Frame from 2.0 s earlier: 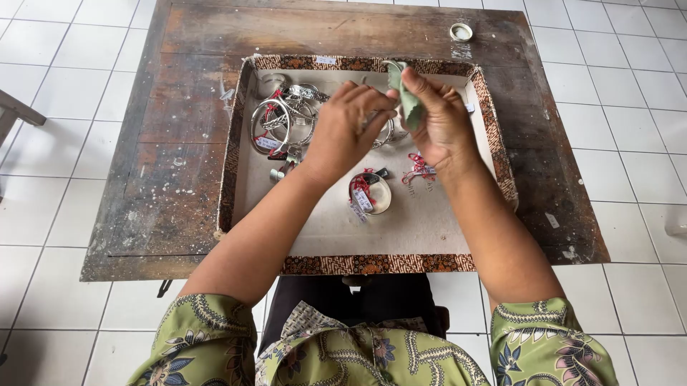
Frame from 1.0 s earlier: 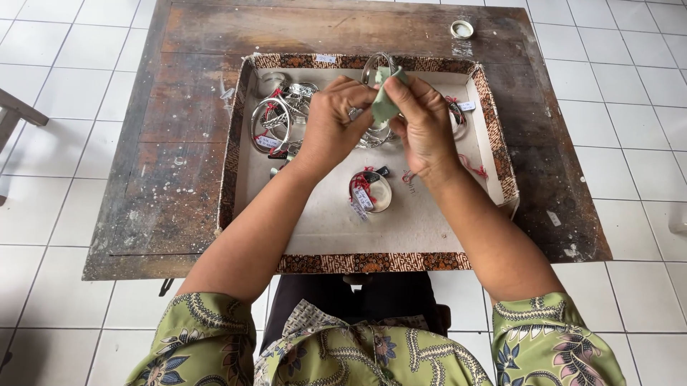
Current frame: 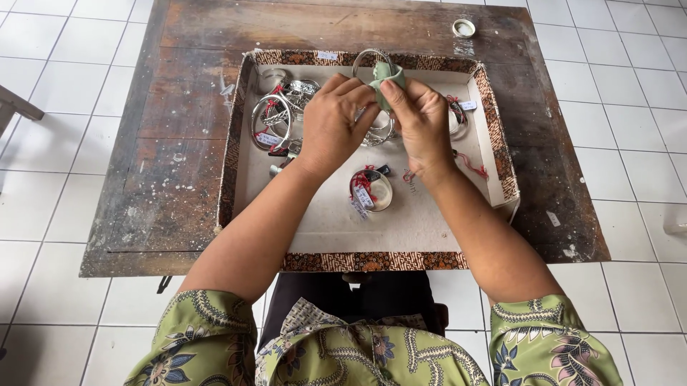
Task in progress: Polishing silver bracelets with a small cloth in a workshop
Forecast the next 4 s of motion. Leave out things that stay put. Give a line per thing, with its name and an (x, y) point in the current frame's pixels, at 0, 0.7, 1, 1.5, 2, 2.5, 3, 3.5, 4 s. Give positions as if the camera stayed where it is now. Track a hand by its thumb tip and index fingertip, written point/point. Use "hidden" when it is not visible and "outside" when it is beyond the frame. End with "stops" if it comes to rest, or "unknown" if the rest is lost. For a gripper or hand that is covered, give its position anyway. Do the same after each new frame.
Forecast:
small green polishing cloth: (388, 84) (390, 84) (392, 81) (396, 91) (386, 76) (388, 75) (392, 84) (387, 77) (359, 107)
silver bracelet with red string and tag: (372, 71) (373, 74) (376, 74) (397, 108) (368, 71) (371, 64) (378, 72) (392, 67) (354, 84)
left hand: (381, 102)/(369, 108) (386, 105)/(380, 109) (383, 105)/(379, 101) (400, 132)/(393, 139) (381, 98)/(372, 107) (384, 99)/(370, 103) (396, 111)/(392, 99) (403, 117)/(389, 89) (342, 61)/(368, 46)
right hand: (384, 86)/(379, 88) (397, 77)/(392, 79) (400, 76)/(390, 77) (379, 79)/(385, 86) (388, 82)/(381, 84) (393, 79)/(389, 69) (403, 73)/(394, 73) (384, 77)/(383, 77) (356, 109)/(360, 119)

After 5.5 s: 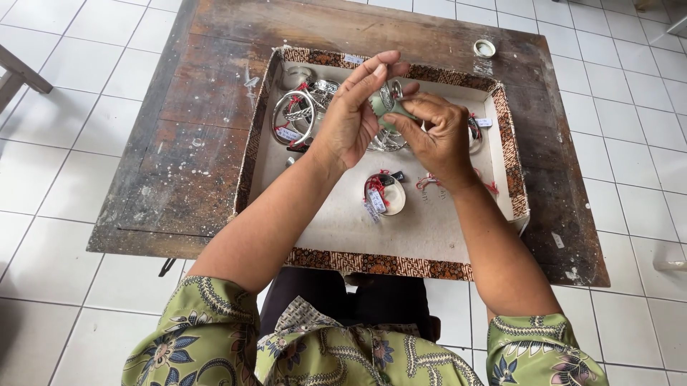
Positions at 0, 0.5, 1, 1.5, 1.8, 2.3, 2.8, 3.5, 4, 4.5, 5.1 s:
small green polishing cloth: (389, 107) (388, 107) (386, 117) (383, 117) (387, 123) (388, 121) (414, 96) (428, 88) (399, 103) (401, 108) (411, 111)
silver bracelet with red string and tag: (391, 96) (392, 99) (392, 94) (386, 96) (393, 90) (389, 95) (384, 102) (395, 96) (378, 71) (368, 67) (405, 96)
left hand: (384, 75)/(397, 54) (386, 72)/(400, 56) (393, 81)/(399, 69) (381, 69)/(390, 66) (400, 87)/(401, 71) (381, 67)/(399, 67) (376, 68)/(394, 76) (382, 67)/(397, 62) (381, 67)/(383, 41) (346, 52)/(363, 29) (405, 80)/(405, 98)
right hand: (384, 114)/(398, 124) (386, 115)/(419, 135) (391, 114)/(394, 129) (386, 117)/(390, 119) (392, 106)/(404, 127) (390, 113)/(392, 125) (430, 87)/(420, 86) (441, 76)/(432, 79) (400, 104)/(401, 95) (396, 108)/(402, 89) (411, 112)/(411, 99)

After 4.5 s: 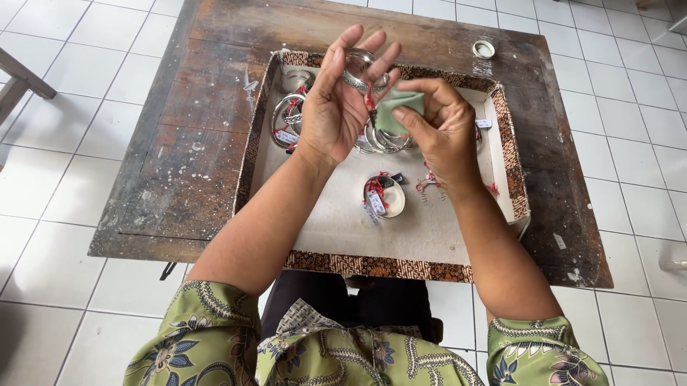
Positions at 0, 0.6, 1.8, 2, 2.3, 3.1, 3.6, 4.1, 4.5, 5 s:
small green polishing cloth: (398, 110) (409, 114) (414, 93) (425, 91) (418, 94) (428, 108) (427, 90) (433, 94) (436, 96) (410, 85)
silver bracelet with red string and tag: (365, 71) (403, 99) (402, 110) (411, 106) (401, 104) (412, 104) (409, 102) (411, 100) (407, 86) (394, 80)
left hand: (342, 56)/(359, 32) (402, 83)/(403, 101) (406, 113)/(409, 109) (414, 119)/(418, 117) (409, 120)/(413, 118) (416, 119)/(417, 120) (409, 112)/(411, 106) (412, 120)/(409, 127) (409, 105)/(410, 103) (401, 100)/(398, 100)
right hand: (393, 110)/(399, 92) (409, 114)/(408, 102) (417, 94)/(416, 100) (424, 90)/(419, 99) (417, 94)/(409, 103) (434, 86)/(424, 101) (420, 94)/(422, 88) (427, 93)/(421, 103) (441, 87)/(441, 95) (435, 89)/(412, 88)

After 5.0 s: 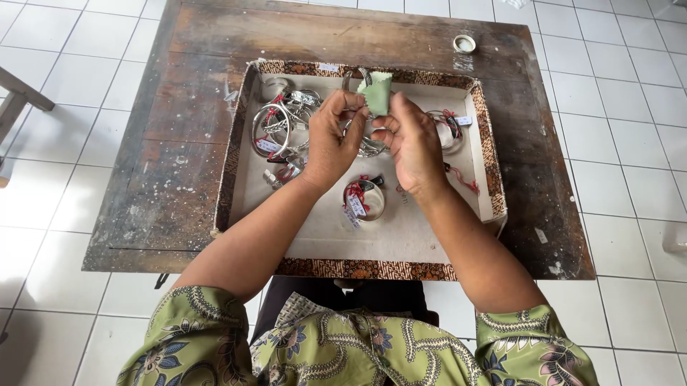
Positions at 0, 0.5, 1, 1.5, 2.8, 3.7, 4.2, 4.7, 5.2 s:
small green polishing cloth: (376, 92) (379, 102) (375, 101) (394, 92) (407, 93) (406, 96) (402, 98) (406, 94) (418, 82)
silver bracelet with red string and tag: (359, 88) (374, 94) (373, 91) (379, 85) (385, 92) (389, 98) (382, 93) (387, 101) (401, 106)
left hand: (367, 108)/(363, 108) (378, 115)/(374, 119) (377, 115)/(376, 118) (382, 117)/(383, 115) (394, 125)/(393, 125) (395, 128)/(392, 127) (390, 125)/(391, 125) (398, 132)/(397, 130) (394, 127)/(392, 127)
right hand: (398, 95)/(379, 94) (375, 106)/(372, 98) (369, 104)/(368, 104) (397, 93)/(386, 96) (414, 85)/(394, 101) (415, 78)/(402, 101) (411, 88)/(398, 95) (413, 84)/(405, 106) (432, 75)/(421, 101)

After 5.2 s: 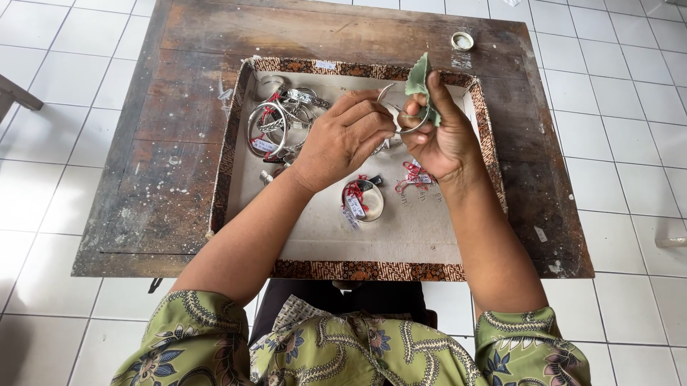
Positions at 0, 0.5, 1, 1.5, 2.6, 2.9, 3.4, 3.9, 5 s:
small green polishing cloth: (420, 84) (390, 99) (416, 91) (389, 98) (385, 89) (388, 88) (382, 92) (382, 95) (407, 99)
silver bracelet with red string and tag: (403, 108) (377, 103) (395, 106) (373, 96) (381, 89) (386, 91) (380, 89) (385, 93) (385, 98)
left hand: (395, 130)/(393, 130) (378, 108)/(377, 110) (394, 130)/(392, 131) (371, 102)/(372, 105) (375, 106)/(376, 108) (381, 114)/(379, 117) (372, 103)/(375, 109) (379, 112)/(380, 114) (390, 123)/(391, 120)
right hand: (434, 77)/(422, 103) (387, 93)/(381, 94) (423, 77)/(412, 94) (389, 92)/(383, 95) (384, 115)/(380, 93) (387, 107)/(385, 98) (411, 82)/(383, 91) (383, 107)/(383, 103) (416, 78)/(402, 91)

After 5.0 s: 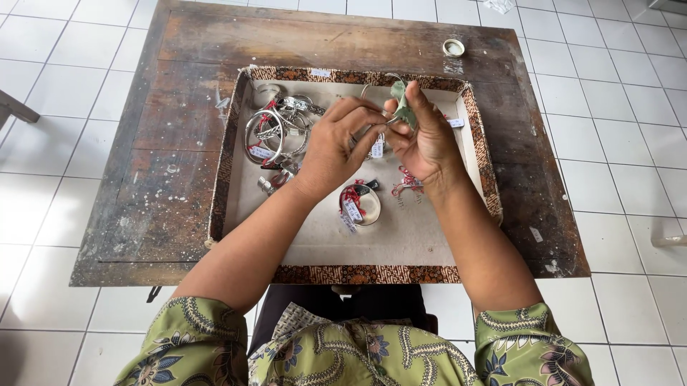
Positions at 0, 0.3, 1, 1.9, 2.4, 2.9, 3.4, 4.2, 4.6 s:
small green polishing cloth: (403, 104) (408, 102) (389, 94) (386, 92) (382, 94) (385, 101) (393, 91) (369, 99) (387, 98)
silver bracelet with red string and tag: (381, 103) (385, 100) (386, 123) (387, 124) (387, 116) (381, 121) (386, 116) (394, 112) (394, 122)
left hand: (386, 127)/(388, 125) (376, 113)/(350, 69) (399, 137)/(396, 107) (396, 139)/(391, 133) (387, 126)/(384, 131) (375, 113)/(379, 115) (388, 123)/(390, 119) (395, 142)/(390, 140) (401, 135)/(400, 137)
right hand: (410, 83)/(397, 97) (418, 86)/(410, 102) (387, 99)/(381, 108) (385, 104)/(378, 101) (395, 98)/(379, 96) (393, 104)/(389, 103) (396, 94)/(397, 93) (380, 111)/(377, 107) (392, 103)/(393, 95)

